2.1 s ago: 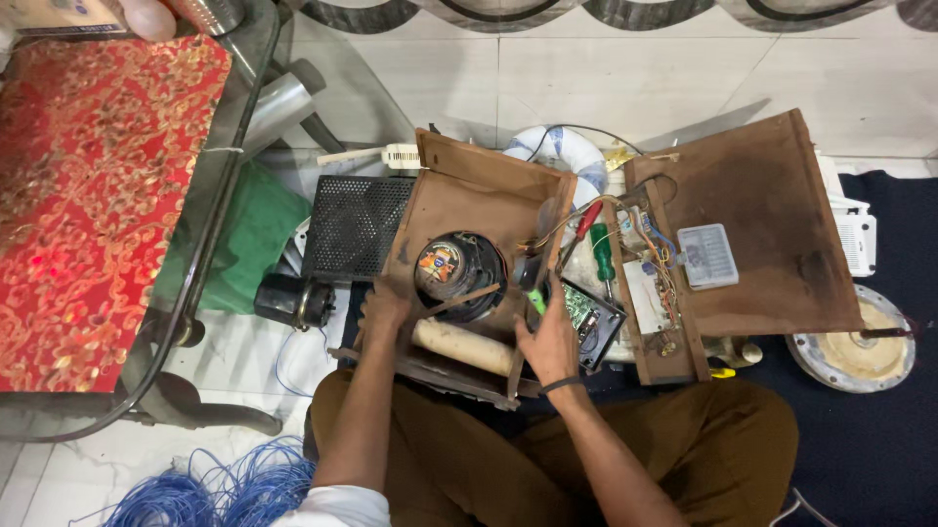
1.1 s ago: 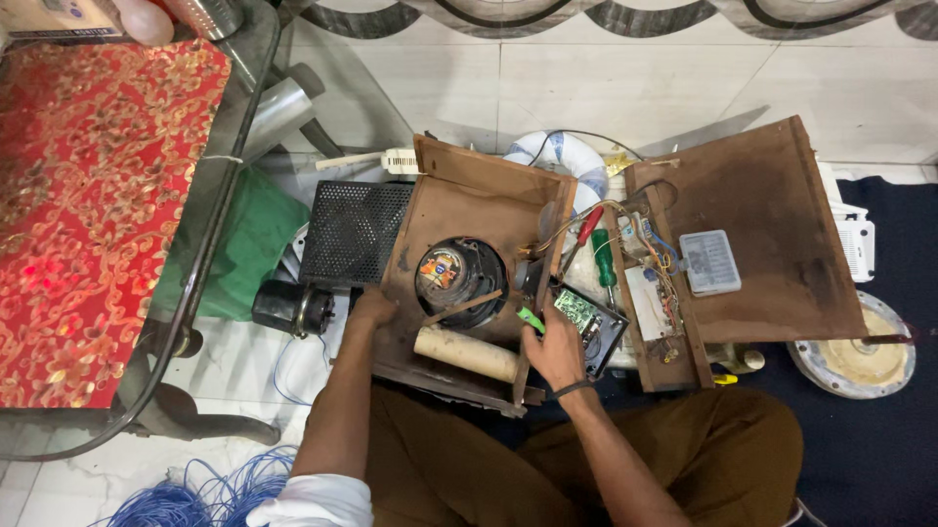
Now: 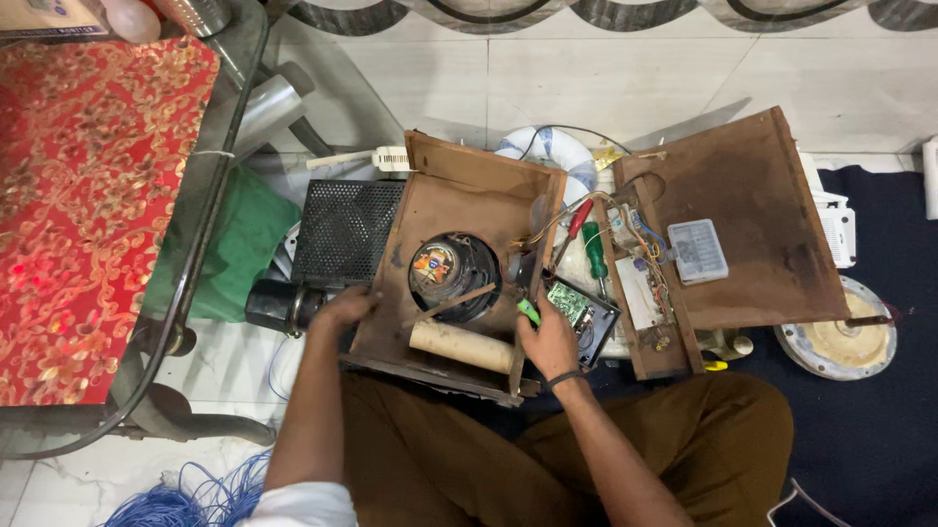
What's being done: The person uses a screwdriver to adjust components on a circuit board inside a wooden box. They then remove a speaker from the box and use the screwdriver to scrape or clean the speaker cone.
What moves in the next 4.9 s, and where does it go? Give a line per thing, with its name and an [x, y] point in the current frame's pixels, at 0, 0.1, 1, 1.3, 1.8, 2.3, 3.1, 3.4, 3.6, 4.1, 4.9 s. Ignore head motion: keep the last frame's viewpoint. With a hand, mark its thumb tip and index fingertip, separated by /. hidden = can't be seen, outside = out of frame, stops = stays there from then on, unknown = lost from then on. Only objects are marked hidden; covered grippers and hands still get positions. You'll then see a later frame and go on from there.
light green screwdriver: [531, 313] [530, 313] [450, 273] [444, 258] [430, 272] [419, 259] [420, 260] [441, 271] [474, 260] [505, 266] [523, 246]
left hand: [382, 296]/[375, 294] [360, 299]/[362, 309] [393, 279]/[382, 265] [418, 276]/[398, 247] [397, 285]/[389, 272] [403, 296]/[391, 284] [402, 297]/[386, 283] [401, 296]/[373, 282] [401, 297]/[373, 284] [400, 299]/[370, 284] [389, 305]/[382, 298]
right hand: [521, 314]/[537, 277] [522, 316]/[538, 279] [461, 283]/[459, 271] [452, 270]/[455, 257] [437, 281]/[436, 261] [416, 290]/[423, 242] [426, 292]/[423, 238] [452, 280]/[436, 254] [468, 259]/[460, 246] [485, 263]/[479, 257] [508, 247]/[499, 241]

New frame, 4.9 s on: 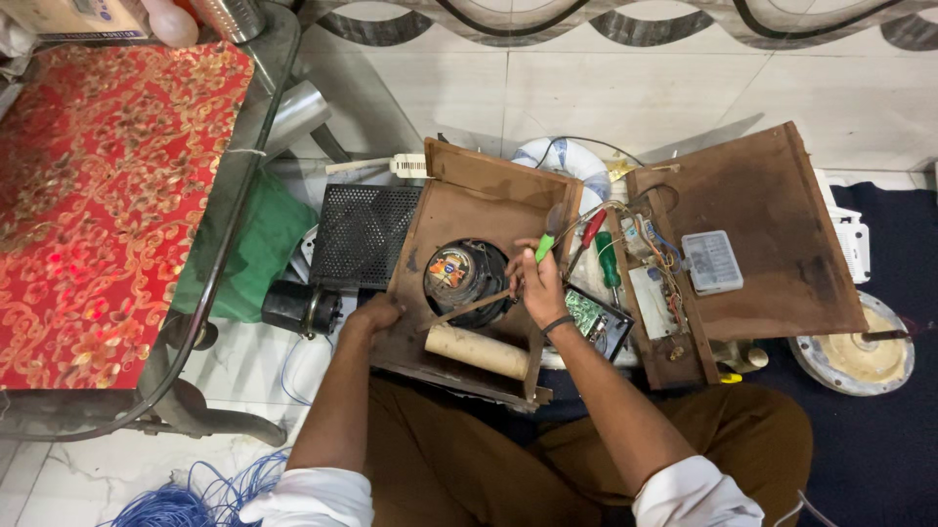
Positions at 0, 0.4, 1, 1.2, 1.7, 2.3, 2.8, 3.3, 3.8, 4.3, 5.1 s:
light green screwdriver: [542, 250] [541, 252] [538, 252] [535, 253] [530, 252] [527, 253] [524, 253] [522, 253] [507, 252] [459, 248] [452, 249]
left hand: [404, 307]/[396, 301] [404, 310]/[391, 301] [403, 308]/[389, 297] [404, 310]/[388, 297] [403, 306]/[388, 295] [404, 307]/[385, 292] [404, 305]/[382, 293] [403, 305]/[382, 292] [398, 303]/[399, 309] [406, 286]/[414, 292] [413, 277]/[417, 293]
right hand: [527, 251]/[518, 245] [525, 253]/[515, 248] [522, 254]/[511, 251] [520, 254]/[510, 253] [514, 255]/[505, 255] [512, 257]/[503, 259] [508, 257]/[501, 260] [507, 257]/[500, 259] [497, 259]/[493, 261] [448, 281]/[461, 238] [437, 293]/[451, 240]

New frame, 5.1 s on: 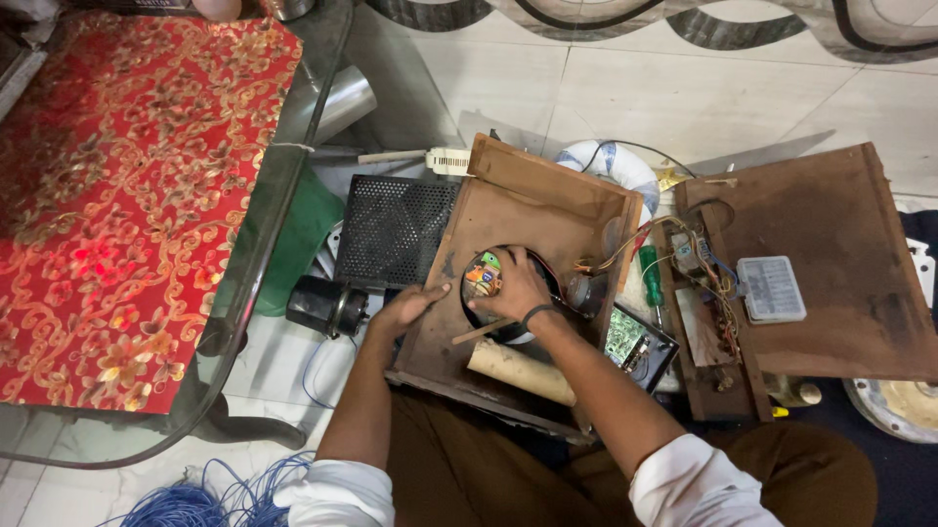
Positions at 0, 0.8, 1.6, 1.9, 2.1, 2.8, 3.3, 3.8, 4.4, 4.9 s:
wooden speaker box: [517, 285] [516, 288] [538, 285] [561, 286] [569, 289] [619, 302] [654, 315] [680, 324] [709, 332] [711, 330]
round speaker driver: [501, 287] [501, 288] [525, 281] [545, 285] [553, 288] [605, 302] [625, 313] [645, 317] [638, 317] [554, 312]
light green screwdriver: [492, 262] [489, 261] [546, 254] [567, 258] [565, 271] [636, 272] [648, 286] [675, 262] [703, 261] [705, 260]
left hand: [446, 288]/[447, 303] [438, 287]/[440, 296] [459, 273]/[469, 265] [493, 270]/[503, 255] [506, 278]/[516, 263] [585, 303]/[575, 247] [630, 327]/[636, 272] [646, 304]/[647, 280] [635, 304]/[651, 275] [546, 318]/[558, 317]
right hand: [474, 308]/[492, 252] [475, 311]/[496, 255] [510, 302]/[537, 251] [538, 302]/[567, 255] [540, 320]/[570, 269] [608, 319]/[621, 269] [635, 323]/[630, 287] [680, 283]/[658, 290] [675, 284]/[661, 259] [680, 285]/[680, 260]

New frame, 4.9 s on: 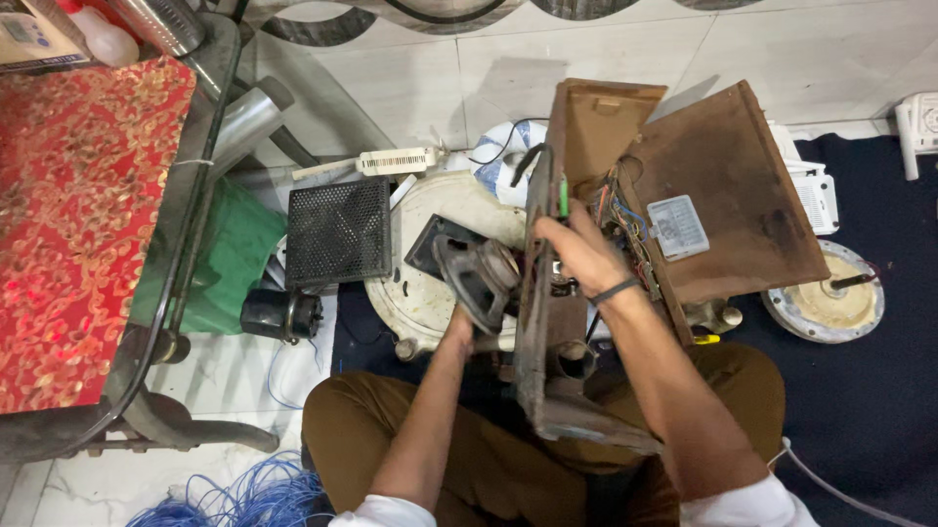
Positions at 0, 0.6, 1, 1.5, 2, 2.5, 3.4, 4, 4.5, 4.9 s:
wooden speaker box: [577, 263] [577, 264] [579, 267] [563, 257] [529, 223] [524, 248] [533, 268] [529, 269] [535, 263] [536, 258]
round speaker driver: [478, 278] [493, 250] [493, 250] [463, 245] [399, 207] [499, 229] [528, 260] [529, 268] [535, 264] [537, 263]
light green screwdriver: [563, 202] [561, 201] [562, 198] [559, 193] hidden hidden [625, 230] [621, 241] [620, 251] [606, 258]
left hand: [475, 286]/[491, 284] [478, 270]/[489, 271] [477, 282]/[487, 277] [450, 283]/[460, 275] [388, 245]/[399, 234] [450, 242]/[455, 228] [484, 260]/[487, 257] [494, 263]/[495, 259] [490, 255]/[474, 237] [488, 254]/[478, 236]
right hand: [540, 226]/[549, 207] [539, 229]/[546, 208] [541, 234]/[546, 206] [535, 225]/[546, 178] [595, 203]/[562, 181] [610, 222]/[578, 215] [609, 246]/[601, 231] [603, 251]/[608, 239] [601, 263]/[624, 249] [598, 266]/[614, 258]

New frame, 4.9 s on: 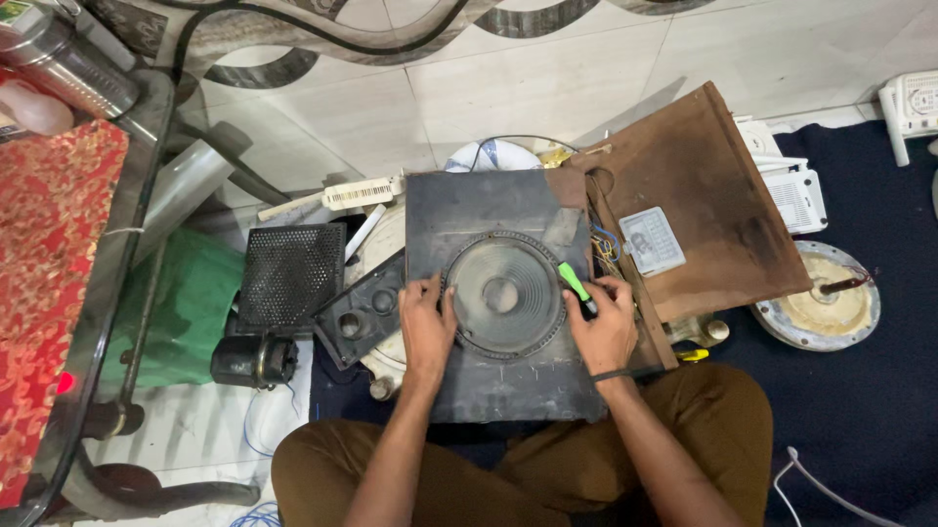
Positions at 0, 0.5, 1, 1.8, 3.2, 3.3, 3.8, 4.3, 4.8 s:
light green screwdriver: [575, 284] [565, 280] [564, 272] [559, 265] [559, 276] stops
right hand: [566, 294]/[583, 284] [558, 294]/[579, 288] [562, 284]/[577, 283] [558, 278]/[568, 261] stops

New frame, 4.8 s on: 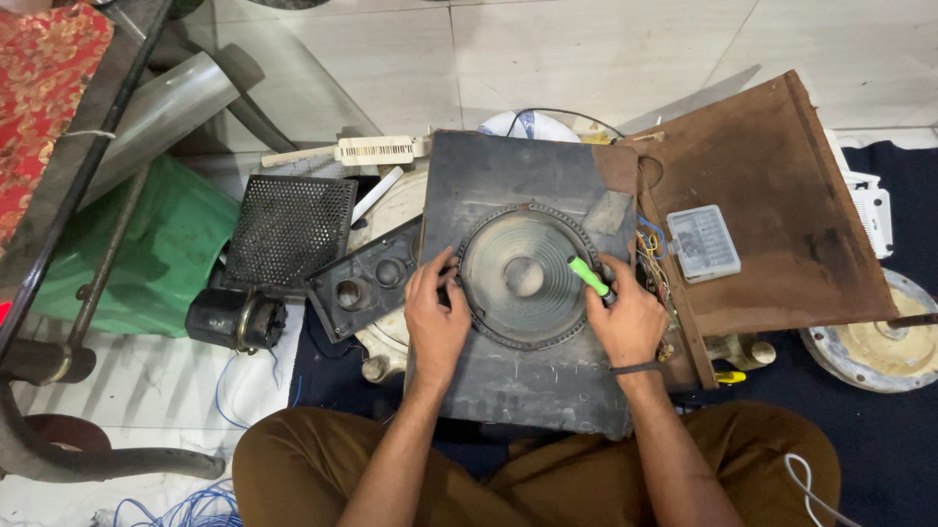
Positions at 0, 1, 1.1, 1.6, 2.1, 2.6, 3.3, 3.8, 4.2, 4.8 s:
light green screwdriver: [589, 278] [612, 271] [611, 273] [606, 272] [605, 272] [605, 275] [590, 277] [596, 274] [588, 272] [595, 261]
left hand: [450, 281]/[448, 250] [441, 279]/[446, 249] [443, 279]/[447, 252] [446, 280]/[449, 252] [453, 279]/[450, 250] [477, 281]/[452, 249] [471, 269]/[450, 260] [470, 270]/[480, 265] [495, 248]/[466, 214] [483, 226]/[467, 218]
right hand: [590, 288]/[605, 256] [610, 282]/[617, 257] [610, 282]/[617, 257] [607, 283]/[612, 257] [607, 283]/[610, 257] [604, 285]/[611, 257] [593, 285]/[604, 257] [603, 284]/[605, 263] [578, 278]/[605, 263] [593, 271]/[608, 263]

